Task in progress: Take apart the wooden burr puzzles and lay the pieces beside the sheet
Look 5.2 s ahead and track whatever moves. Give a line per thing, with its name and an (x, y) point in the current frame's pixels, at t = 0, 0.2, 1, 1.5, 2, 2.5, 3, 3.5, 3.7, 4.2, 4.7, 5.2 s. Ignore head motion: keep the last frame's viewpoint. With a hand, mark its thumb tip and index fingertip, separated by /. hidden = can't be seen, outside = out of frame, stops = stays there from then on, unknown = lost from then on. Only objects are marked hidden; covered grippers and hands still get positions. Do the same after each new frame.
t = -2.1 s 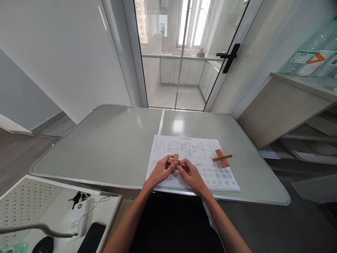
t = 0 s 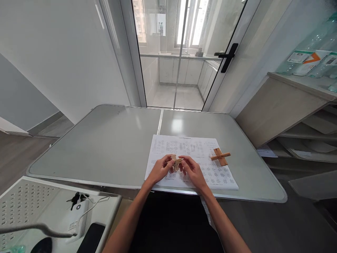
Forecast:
left hand: (175, 160)/(178, 159) (176, 162)/(177, 156) (179, 169)/(178, 154) (179, 173)/(179, 154) (180, 174)/(180, 155) stops
right hand: (183, 162)/(178, 158) (181, 163)/(180, 156) (180, 163)/(178, 164) (183, 160)/(183, 169) (184, 160)/(183, 170) (183, 163)/(181, 171) (183, 163)/(180, 172) (182, 164)/(180, 173) (182, 164)/(181, 174) (182, 163)/(182, 172) (183, 166)/(181, 163) (185, 167)/(183, 164)

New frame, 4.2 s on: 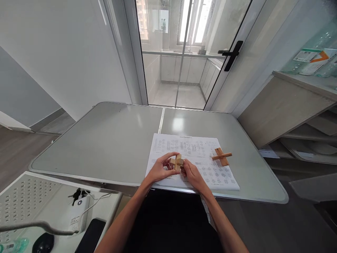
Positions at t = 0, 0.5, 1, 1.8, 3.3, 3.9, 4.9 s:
light wooden puzzle piece: (177, 162) (178, 163) (178, 163) (170, 156) (168, 153) stops
light wooden puzzle piece: hidden hidden hidden (184, 162) (181, 164) (181, 166) (179, 167)
light wooden puzzle piece: (177, 162) (179, 162) (181, 163) (186, 166) (182, 167) (183, 168) (181, 170)
left hand: (181, 173)/(179, 155) (182, 173)/(180, 155) (183, 174)/(181, 156) (174, 161)/(170, 150) (182, 172)/(185, 157) (182, 174)/(184, 159) (183, 176)/(183, 164)
right hand: (183, 161)/(183, 170) (184, 164)/(182, 162) (186, 166)/(184, 163) (191, 166)/(190, 164) (187, 170)/(186, 168) (187, 169)/(186, 169) (187, 170)/(183, 167)

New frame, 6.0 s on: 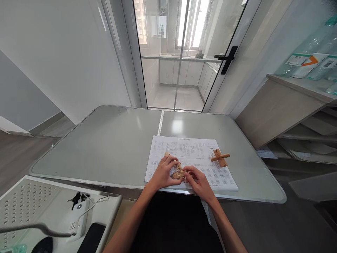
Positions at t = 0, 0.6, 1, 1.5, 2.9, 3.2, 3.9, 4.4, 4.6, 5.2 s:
light wooden puzzle piece: (167, 155) (167, 155) (167, 155) (167, 155) (170, 153) (170, 152) (154, 138) stops
light wooden puzzle piece: (179, 169) (179, 170) (177, 166) (166, 157) (171, 158) (170, 156) (153, 142) stops
light wooden puzzle piece: (179, 174) (180, 174) (185, 168) (186, 162) (175, 159) (173, 156) (157, 142) stops
left hand: (182, 179)/(182, 166) (182, 179)/(182, 169) (181, 174)/(180, 160) (170, 161)/(165, 152) (178, 162)/(172, 148) (175, 156)/(172, 147) (160, 146)/(152, 137) (150, 156)/(148, 154) (154, 159)/(154, 159) (154, 159)/(155, 159)
right hand: (186, 173)/(182, 171) (187, 174)/(182, 172) (193, 168)/(190, 165) (193, 163)/(191, 163) (188, 166)/(187, 166) stops

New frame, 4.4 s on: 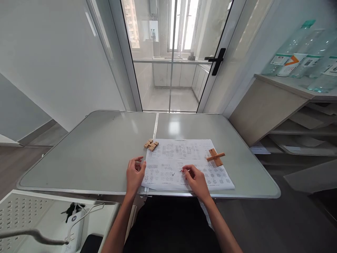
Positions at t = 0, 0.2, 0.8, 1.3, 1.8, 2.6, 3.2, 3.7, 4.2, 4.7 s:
brown notched wooden slat: (215, 157) (215, 157) (215, 157) (215, 157) (215, 157) (214, 155) (195, 163) (174, 174) (171, 174) (171, 174)
brown slotted wooden slat: (216, 157) (216, 157) (216, 157) (216, 157) (216, 157) (217, 155) (195, 162) (177, 172) (174, 172) (171, 172)
brown notched wooden slat: hidden hidden hidden hidden hidden hidden (194, 167) (174, 177) (173, 178) (172, 179)
left hand: (145, 161)/(144, 158) (150, 163)/(150, 163) (150, 163)/(151, 164) (150, 164)/(151, 163) (150, 164)/(151, 164) (150, 164)/(150, 164) (151, 165)/(152, 164) (166, 174)/(176, 163) (168, 175)/(175, 163) (172, 176)/(175, 165)
right hand: (184, 169)/(182, 170) (184, 169)/(182, 170) (184, 169)/(183, 170) (184, 169)/(182, 171) (184, 169)/(182, 171) (213, 154)/(213, 152) (191, 168)/(190, 179) (174, 183)/(177, 194) (172, 180)/(176, 194) (173, 180)/(173, 191)

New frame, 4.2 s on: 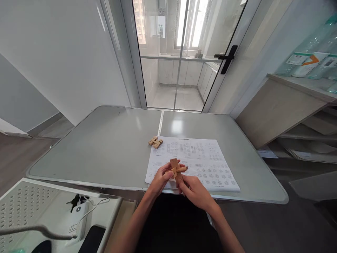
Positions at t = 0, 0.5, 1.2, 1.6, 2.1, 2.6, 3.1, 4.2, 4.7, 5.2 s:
brown notched wooden slat: (176, 171) (175, 171) (179, 174) (181, 175) (182, 176) (181, 174) (183, 175) (183, 175) (159, 154) (158, 155)
brown slotted wooden slat: (179, 170) (176, 170) (180, 171) (182, 170) (182, 173) (184, 167) (186, 166) (193, 165) stops
brown notched wooden slat: (178, 176) (176, 176) (176, 175) (177, 175) (178, 176) (181, 169) (183, 167) (190, 164) (188, 165) (187, 165)
left hand: (174, 172)/(180, 161) (177, 174)/(180, 163) (185, 184)/(180, 161) (186, 186)/(181, 161) (188, 187)/(186, 167) (185, 181)/(184, 175) (184, 179)/(185, 177) (184, 180)/(184, 177) (160, 154)/(161, 151) (158, 154)/(162, 153)
right hand: (177, 177)/(180, 191) (177, 178)/(177, 188) (185, 169)/(188, 179) (189, 166)/(188, 178) (189, 167)/(184, 178) (190, 166)/(188, 176) (193, 165)/(191, 174) (200, 163)/(195, 169) stops

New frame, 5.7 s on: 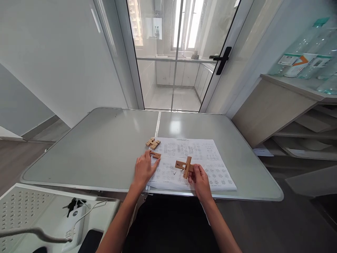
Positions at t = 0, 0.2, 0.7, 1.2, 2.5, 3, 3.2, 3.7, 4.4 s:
brown slotted wooden slat: (187, 167) (187, 167) (183, 171) (182, 172) (151, 164) (151, 160) stops
brown notched wooden slat: (184, 166) (183, 166) (181, 170) (180, 172) (190, 166) (171, 162) (169, 163) (153, 166) (149, 163)
left hand: (159, 158)/(153, 152) (158, 157)/(153, 149) (186, 187)/(184, 156) (185, 186)/(184, 160) (158, 169)/(148, 151) (158, 160)/(145, 148) (158, 160)/(146, 146) (141, 163)/(137, 155) (141, 163)/(140, 157)
right hand: (195, 165)/(191, 170) (195, 165)/(190, 170) (190, 167)/(187, 172) (188, 168)/(185, 171) (199, 165)/(196, 167) (180, 160)/(178, 162) (177, 161)/(176, 163) (159, 165)/(161, 167) (175, 173)/(174, 172)

